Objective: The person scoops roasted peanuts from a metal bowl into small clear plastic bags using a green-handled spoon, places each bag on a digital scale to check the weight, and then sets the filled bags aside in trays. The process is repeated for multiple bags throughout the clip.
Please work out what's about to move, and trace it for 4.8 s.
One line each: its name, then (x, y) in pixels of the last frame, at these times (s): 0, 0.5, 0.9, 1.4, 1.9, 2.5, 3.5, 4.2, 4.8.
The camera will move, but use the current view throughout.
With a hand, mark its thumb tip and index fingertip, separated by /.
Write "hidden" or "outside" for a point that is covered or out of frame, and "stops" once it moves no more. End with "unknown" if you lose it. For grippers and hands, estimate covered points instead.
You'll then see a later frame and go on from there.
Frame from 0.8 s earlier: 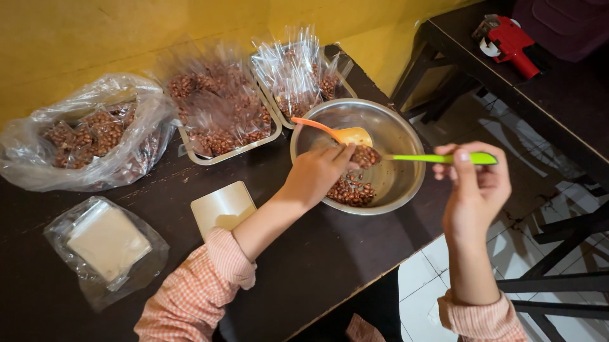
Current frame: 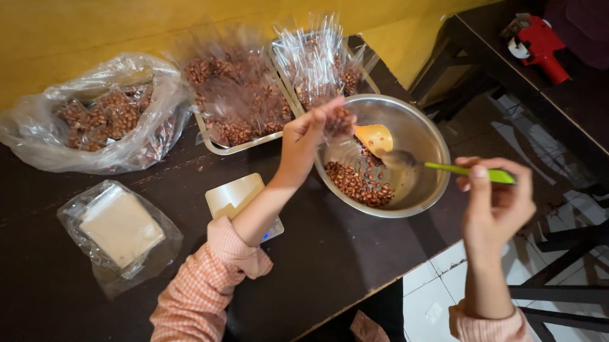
green-handled metal spoon: (442, 167) (394, 186) (434, 169) (463, 130) (491, 126) (374, 180) (374, 164) stops
small clear bag of peanuts: (339, 124) (336, 130) (352, 153) (366, 166) (364, 148) (298, 174) (231, 204) (239, 215) (269, 208)
left hand: (325, 116)/(344, 102) (316, 111)/(342, 94) (351, 123)/(374, 129) (373, 131)/(382, 167) (352, 125)/(378, 105) (279, 146)/(302, 129) (229, 236)/(232, 198) (235, 224)/(232, 199) (276, 228)/(268, 188)
right hand: (478, 163)/(483, 163) (425, 184)/(424, 185) (481, 169)/(482, 169) (532, 120)/(537, 119) (571, 140)/(582, 144) (361, 194)/(372, 192) (284, 230)/(284, 217) (255, 208)/(257, 208) (277, 199)/(273, 199)

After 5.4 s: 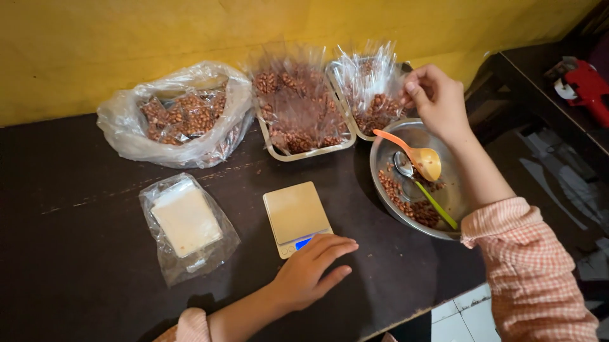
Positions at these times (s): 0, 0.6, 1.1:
small clear bag of peanuts: (386, 106) (372, 118) (371, 120)
right hand: (408, 83)/(408, 87) (384, 100)/(385, 103) (381, 123)/(382, 113)

